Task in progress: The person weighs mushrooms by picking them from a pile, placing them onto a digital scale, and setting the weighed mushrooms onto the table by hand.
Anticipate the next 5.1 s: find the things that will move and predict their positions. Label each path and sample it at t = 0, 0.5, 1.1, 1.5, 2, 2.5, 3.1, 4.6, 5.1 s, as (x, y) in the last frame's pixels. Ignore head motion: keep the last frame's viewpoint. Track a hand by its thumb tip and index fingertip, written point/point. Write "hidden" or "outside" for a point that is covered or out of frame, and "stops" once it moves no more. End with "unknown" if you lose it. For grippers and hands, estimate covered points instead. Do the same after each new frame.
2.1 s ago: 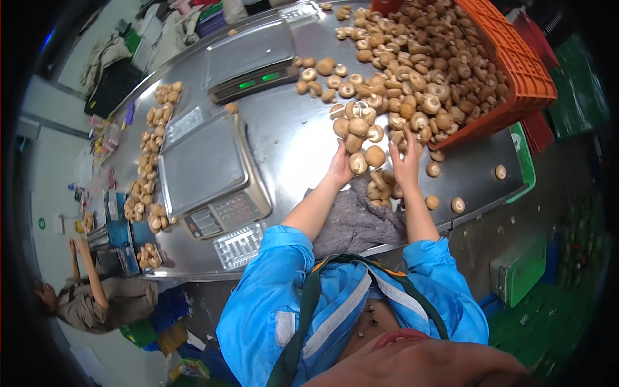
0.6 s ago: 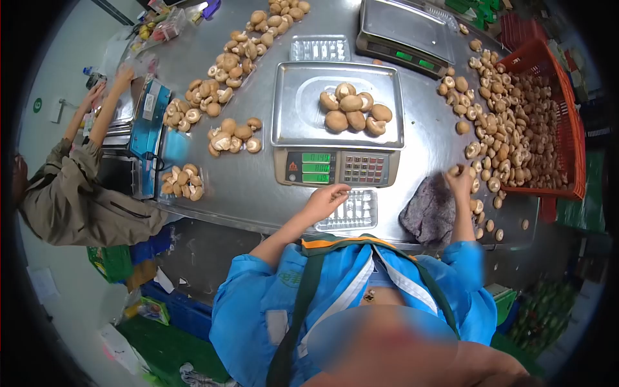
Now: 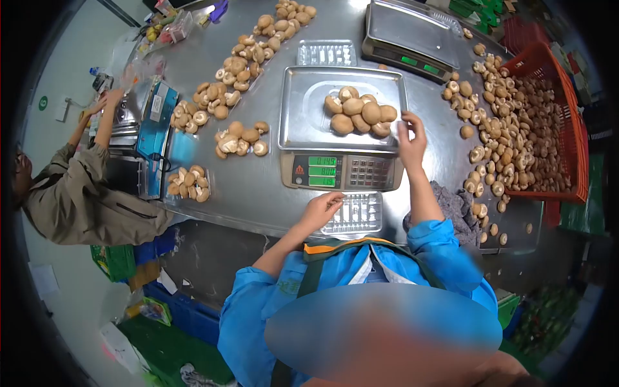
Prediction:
clear tray of mushrooms: (358, 113) (358, 113) (362, 112) (276, 149) (244, 190) stops
clear tray of mushrooms: hidden hidden hidden hidden hidden (352, 216) (352, 214) (480, 185) (489, 177)
small brown mushroom: (388, 113) (388, 113) (387, 113) (300, 139) (263, 181) (263, 181) (263, 181) hidden hidden
left hand: (341, 204)/(342, 196) (349, 202)/(351, 195) (354, 107)/(333, 85) (266, 162)/(238, 140) (224, 192)/(208, 178) (322, 221)/(325, 213) (328, 201)/(329, 192) (473, 183)/(471, 171) (490, 163)/(495, 173)
right hand: (398, 125)/(403, 118) (422, 146)/(417, 148) (377, 113)/(398, 103) (285, 168)/(306, 126) (280, 196)/(283, 186) (381, 217)/(388, 220) (382, 216)/(387, 217) (485, 195)/(506, 197) (500, 178)/(513, 173)

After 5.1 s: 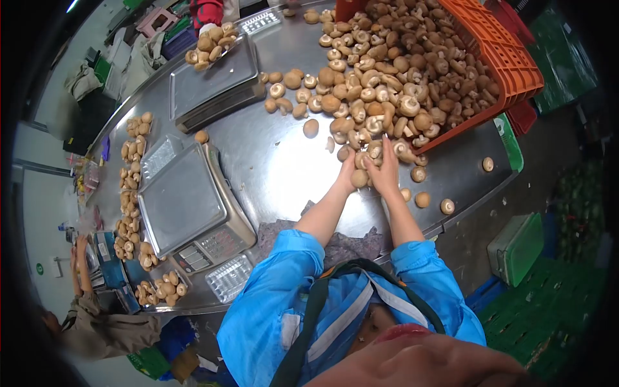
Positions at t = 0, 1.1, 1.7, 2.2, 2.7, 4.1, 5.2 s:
clear tray of mushrooms: (364, 160) (180, 206) (180, 206) (168, 215) (149, 227) stops
brown mushroom: hidden hidden hidden hidden hidden (239, 155) (173, 186)
left hand: (353, 144)/(373, 147) (169, 248)/(168, 242) (187, 247)/(185, 240) (168, 205)/(167, 191) (134, 249)/(135, 244) (156, 261)/(158, 256) (149, 267)/(150, 262)
right hand: (367, 158)/(386, 137) (166, 196)/(162, 177) (265, 191)/(273, 179) (175, 220)/(164, 199) (334, 201)/(341, 193) (234, 161)/(244, 151) (193, 168)/(196, 167)

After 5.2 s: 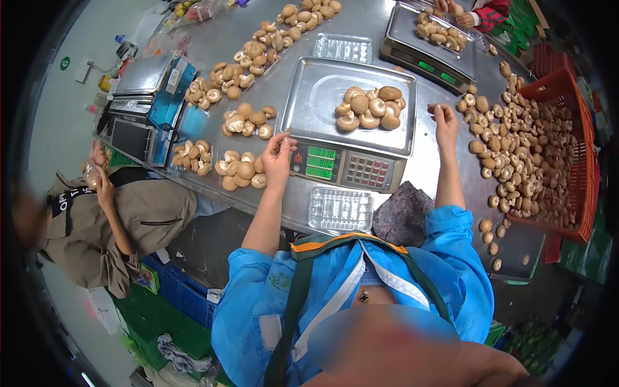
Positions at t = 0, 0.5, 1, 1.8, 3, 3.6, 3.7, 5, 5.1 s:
clear tray of mushrooms: (368, 108) (368, 108) (257, 84) (135, 80) (126, 85) stops
clear tray of mushrooms: hidden hidden hidden hidden (320, 221) (344, 216) stops
brown mushroom: (390, 94) (388, 95) (283, 60) (143, 68) hidden hidden hidden hidden hidden
left hand: (286, 138)/(288, 134) (362, 104)/(343, 93) (254, 84)/(237, 76) (133, 76)/(134, 74) (210, 212)/(217, 215) (328, 268)/(337, 268) (331, 265)/(338, 267) (419, 260)/(426, 257) (416, 261)/(424, 258)
right hand: (436, 106)/(432, 105) (378, 103)/(398, 87) (266, 75)/(293, 47) (132, 81)/(145, 62) (337, 193)/(341, 193) (376, 224)/(379, 222) (409, 234)/(406, 232) (477, 220)/(481, 215) (478, 216)/(482, 209)

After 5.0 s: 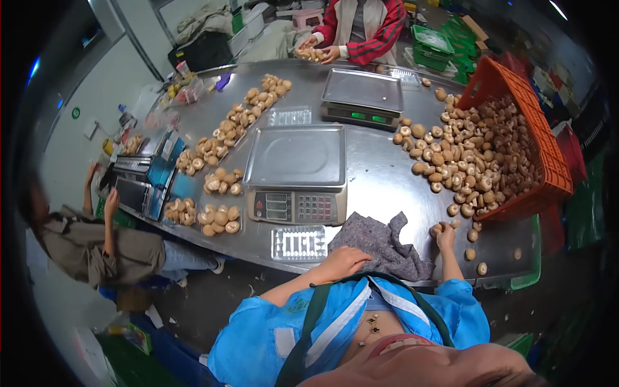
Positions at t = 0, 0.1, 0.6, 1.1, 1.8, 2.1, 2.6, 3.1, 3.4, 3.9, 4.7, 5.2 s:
clear tray of mushrooms: (298, 243) (298, 243) (298, 243) (296, 244) (386, 154) (427, 150) (436, 165) (401, 171) (358, 161) (298, 159) stops
left hand: (363, 263)/(369, 259) (361, 264)/(367, 260) (333, 278)/(337, 273) (312, 274)/(317, 271) (382, 161)/(380, 157) (430, 157)/(426, 152) (429, 151)/(439, 155) (388, 167)/(399, 168) (340, 164)/(359, 161) (284, 185)/(288, 185) (320, 144)/(322, 137) (270, 166)/(281, 162)
right hand: (438, 230)/(441, 224) (438, 226)/(441, 219) (336, 236)/(344, 238) (321, 238)/(329, 241) (436, 219)/(435, 218) (456, 241)/(455, 239) (462, 245)/(461, 243) (429, 178)/(437, 164) (357, 147)/(358, 137) (304, 145)/(312, 130) (342, 163)/(347, 162) (379, 215)/(385, 212)

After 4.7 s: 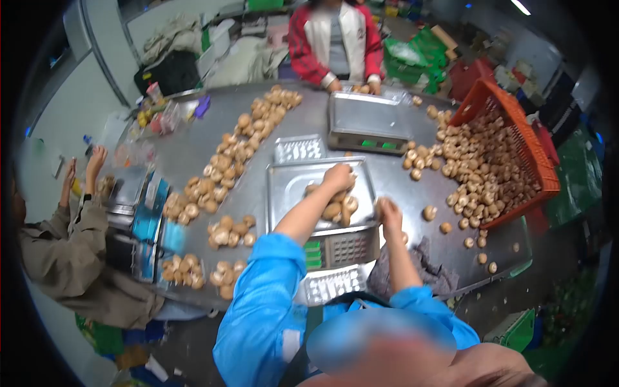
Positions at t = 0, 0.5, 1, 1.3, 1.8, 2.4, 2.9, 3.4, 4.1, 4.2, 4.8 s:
mushroom with white underside: hidden (401, 240) (396, 234) (396, 234) (396, 234) (400, 237) (345, 180) (331, 189) stops
white-stemmed mushroom: hidden (317, 219) (319, 200) (323, 211) (317, 207) (317, 207) hidden hidden hidden hidden hidden
left hand: (352, 183)/(350, 174) (311, 217)/(320, 209) (321, 210)/(314, 192) (329, 199)/(319, 176) (300, 180)/(299, 171) (257, 216)/(260, 212) (322, 204)/(315, 193) (298, 207)/(291, 196) (280, 233)/(279, 227) (287, 235)/(285, 230) (302, 237)/(301, 234)
right hand: (381, 202)/(381, 199) (410, 244)/(412, 239) (402, 226)/(401, 227) (351, 211)/(366, 196) (357, 193)/(368, 180) (396, 238)/(404, 230) (341, 190)/(351, 172) (359, 194)/(363, 183) (393, 219)/(395, 217) (402, 223)/(407, 217) (426, 216)/(436, 202)

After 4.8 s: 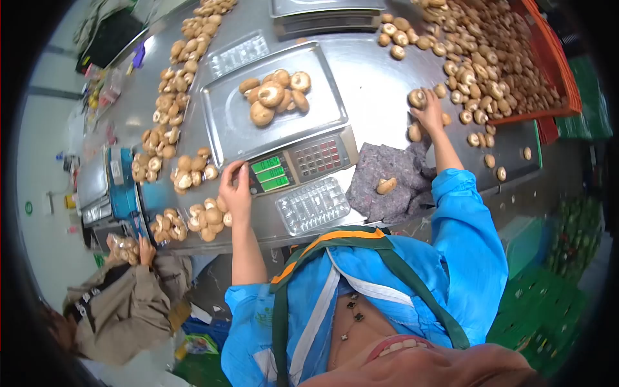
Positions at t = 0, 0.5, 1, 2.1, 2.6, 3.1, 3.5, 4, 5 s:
clear tray of mushrooms: (275, 96) (275, 96) (275, 96) (275, 96) (272, 93) (187, 175) (145, 280) (108, 270) (81, 199)
mushroom with white underside: (271, 94) (257, 119) (244, 145) (388, 114) (417, 136) (417, 136) (417, 136) (417, 136) hidden
large brown mushroom: (418, 99) (354, 71) (265, 97) (264, 97) (267, 92) (182, 188) (143, 287) (106, 274) (78, 198)
left hand: (244, 167)/(243, 163) (278, 103)/(271, 82) (223, 154)/(231, 140) (303, 167)/(292, 154) (259, 87)/(236, 86) (175, 183)/(159, 185) (140, 284)/(139, 281) (103, 269)/(102, 265) (72, 196)/(72, 194)
right hand: (416, 106)/(428, 88) (366, 68)/(355, 63) (264, 93)/(268, 75) (373, 132)/(379, 107) (274, 85)/(300, 63) (188, 167)/(190, 134) (141, 280)/(135, 258) (104, 268)/(97, 250) (78, 194)/(84, 175)

